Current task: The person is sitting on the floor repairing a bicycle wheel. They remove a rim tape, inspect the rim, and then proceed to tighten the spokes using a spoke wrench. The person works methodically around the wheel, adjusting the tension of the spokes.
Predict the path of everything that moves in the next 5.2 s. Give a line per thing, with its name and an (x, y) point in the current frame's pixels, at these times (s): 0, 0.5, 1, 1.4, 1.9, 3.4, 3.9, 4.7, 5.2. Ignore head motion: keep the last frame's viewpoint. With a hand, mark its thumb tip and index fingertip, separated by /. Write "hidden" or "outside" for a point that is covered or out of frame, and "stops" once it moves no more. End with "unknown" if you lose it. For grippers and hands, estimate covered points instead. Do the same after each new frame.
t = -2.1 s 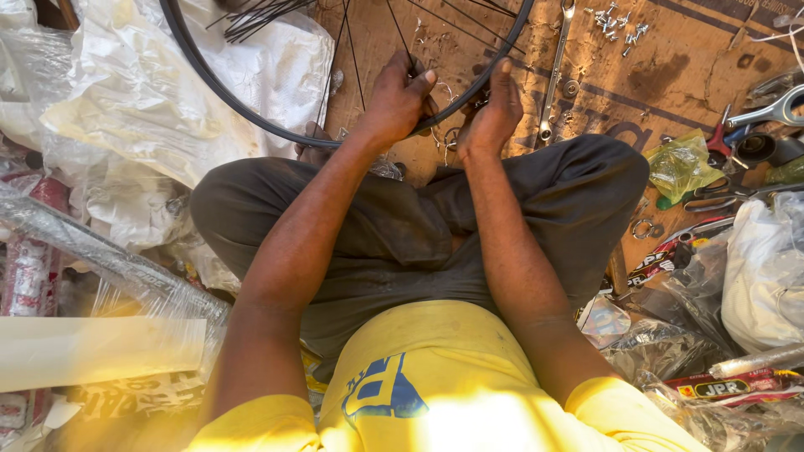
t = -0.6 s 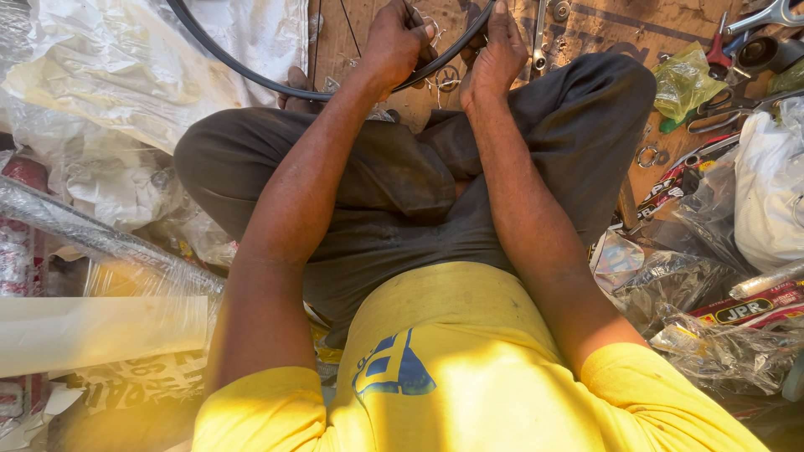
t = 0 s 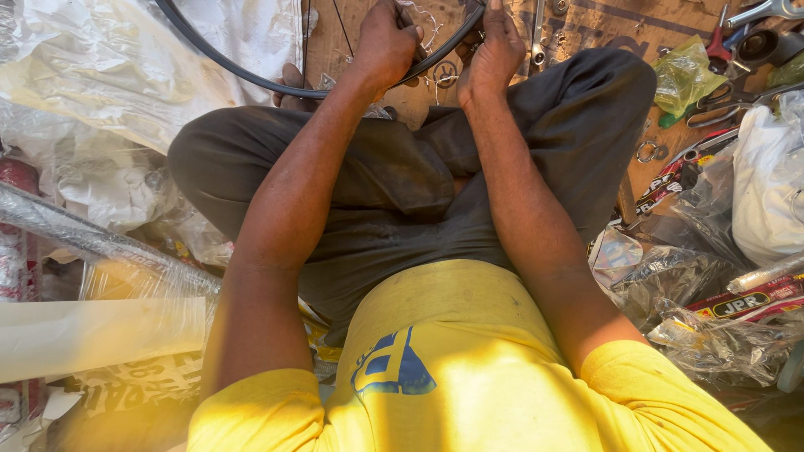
black spoked bicycle wheel: (320, 31) (323, 28) (319, 25) (318, 27) (317, 32) (314, 15) (311, 22) (312, 18) (318, 19)
left hand: (421, 23)/(411, 24) (422, 19)/(415, 23) (428, 18)/(418, 21) (416, 23)/(408, 25) (418, 15)/(411, 25) (419, 14)/(406, 18) (417, 11)/(407, 20) (418, 18)/(398, 18) (437, 79)/(425, 44)
right hand: (498, 3)/(481, 8) (498, 4)/(483, 5) outside/(481, 13) (496, 0)/(479, 4) outside/(481, 10) (424, 60)/(429, 52) (431, 50)/(425, 39) (426, 58)/(430, 46) (471, 49)/(477, 37)

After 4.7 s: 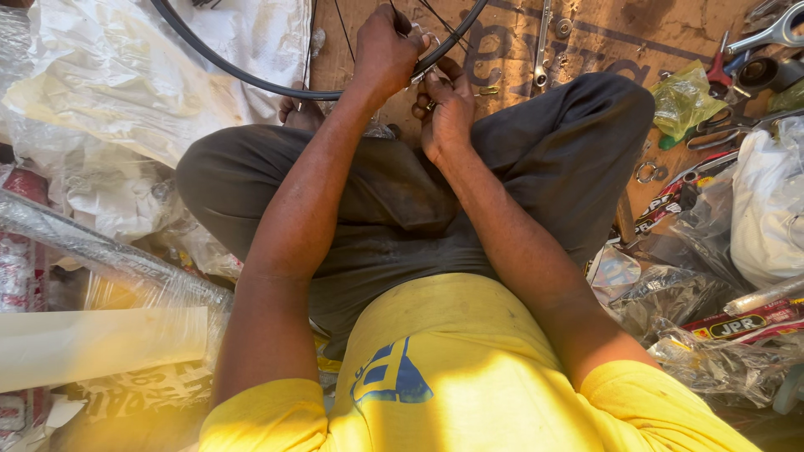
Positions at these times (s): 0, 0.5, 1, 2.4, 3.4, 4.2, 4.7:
black spoked bicycle wheel: (320, 33) (326, 35) (347, 36) (338, 33) (325, 39) (324, 45) (326, 29)
left hand: (424, 34)/(404, 33) (441, 94)/(430, 60) (389, 109)/(382, 99) (436, 60)/(428, 51) (413, 48)/(408, 50) (410, 48)/(406, 48) (416, 43)/(407, 44)
right hand: (430, 72)/(435, 61) (475, 64)/(482, 52) (507, 34)/(507, 32) (493, 34)/(494, 37) (427, 85)/(429, 85) (428, 80)/(430, 62) (428, 80)/(434, 71)

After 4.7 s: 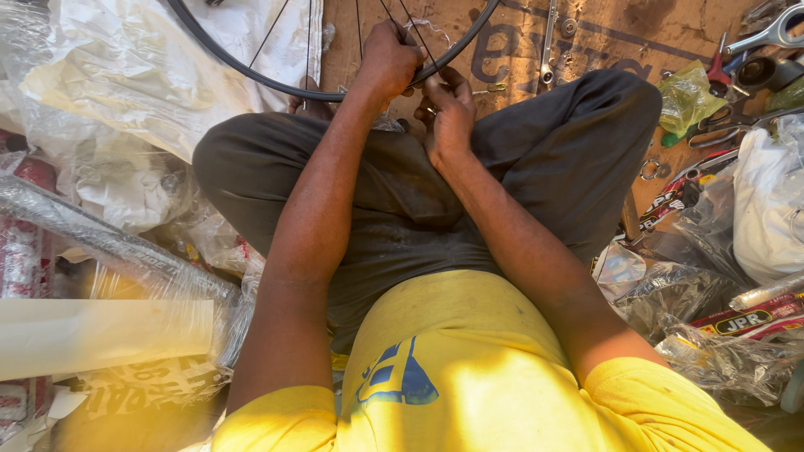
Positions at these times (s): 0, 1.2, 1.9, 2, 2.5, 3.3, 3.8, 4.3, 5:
black spoked bicycle wheel: (334, 33) outside outside outside outside outside outside outside outside
left hand: (420, 49)/(411, 49) (403, 47)/(391, 37) (417, 54)/(407, 39) (414, 53)/(405, 42) (420, 55)/(410, 48) (444, 23)/(424, 14) outside outside outside
right hand: (432, 84)/(437, 76) (514, 54)/(514, 54) (508, 93)/(505, 85) (509, 92)/(506, 84) (516, 96)/(509, 87) outside outside outside outside

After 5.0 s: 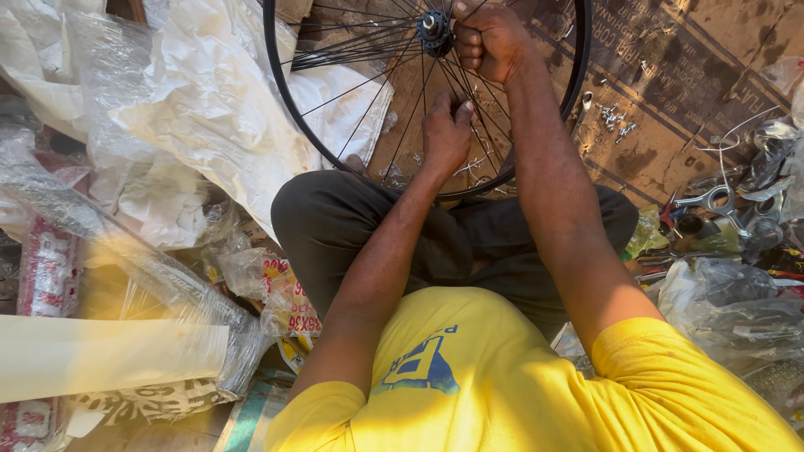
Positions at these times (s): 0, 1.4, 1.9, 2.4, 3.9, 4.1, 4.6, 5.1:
black spoked bicycle wheel: (427, 56) (410, 141) (403, 142) (393, 138) (390, 131) (392, 130) (388, 129) (386, 124)
left hand: (468, 102)/(463, 104) (481, 166)/(474, 159) (488, 157)/(487, 151) (479, 150)/(477, 152) (470, 161)/(470, 155) (478, 144)/(474, 139) (472, 146)/(467, 140) (474, 145)/(466, 144)
right hand: (458, 8)/(467, 20) (538, 176)/(536, 166) (537, 157)/(533, 147) (530, 153)/(529, 144) (496, 169)/(496, 162) (488, 177)/(489, 170) (475, 181)/(475, 174) (482, 174)/(476, 165)

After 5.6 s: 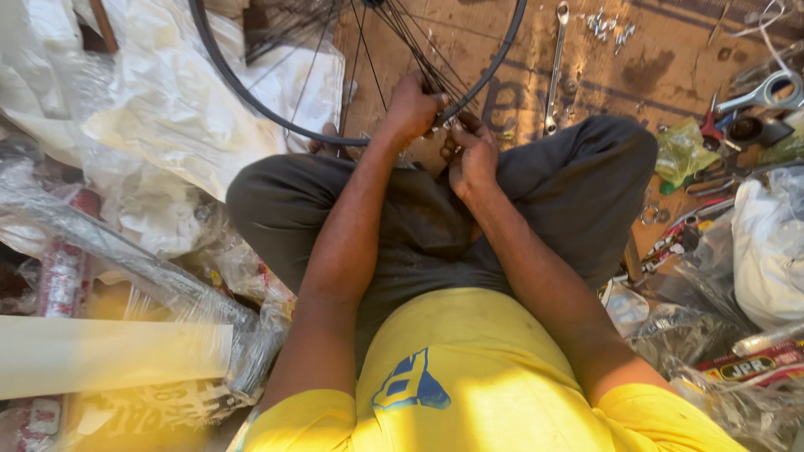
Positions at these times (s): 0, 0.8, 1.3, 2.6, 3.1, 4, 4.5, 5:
black spoked bicycle wheel: (359, 44) outside outside (359, 53) (355, 87) (363, 74) (374, 20) outside
left hand: (446, 93)/(437, 93) (454, 95)/(442, 92) (450, 93)/(438, 88) (436, 99)/(436, 99) (434, 100)/(428, 99) (446, 115)/(442, 112) (450, 120)/(448, 123) (449, 124)/(442, 116)
right hand: (458, 125)/(458, 113) (460, 111)/(455, 117) (457, 113)/(454, 106) (507, 107)/(508, 103) (502, 107)/(487, 136) (513, 104)/(515, 97) (504, 111)/(500, 105) (504, 110)/(498, 109)

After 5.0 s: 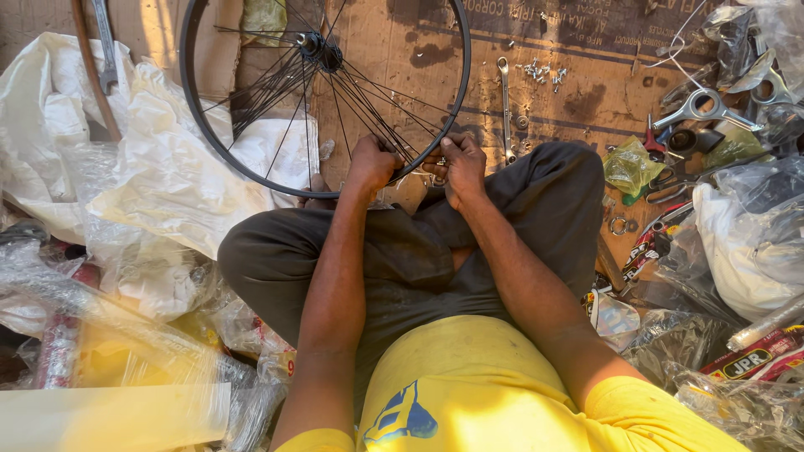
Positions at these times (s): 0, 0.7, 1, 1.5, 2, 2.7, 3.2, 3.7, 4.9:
black spoked bicycle wheel: (324, 63) (314, 84) (312, 116) (316, 131) (316, 134) (316, 110) (314, 109) (303, 89) (314, 135)
left hand: (400, 159)/(393, 153) (393, 133)/(385, 129) (392, 139)/(382, 135) (392, 142)/(384, 135) (391, 143)/(384, 135) (392, 144)/(382, 137) (373, 138)/(364, 132) (315, 113)/(297, 105) (376, 158)/(371, 148)
right hand: (445, 139)/(441, 139) (416, 157)/(414, 152) (408, 162)/(405, 157) (409, 156)/(408, 150) (417, 152)/(408, 151) (408, 162)/(411, 147) (408, 160)/(406, 160) (329, 87)/(335, 73) (435, 139)/(431, 139)

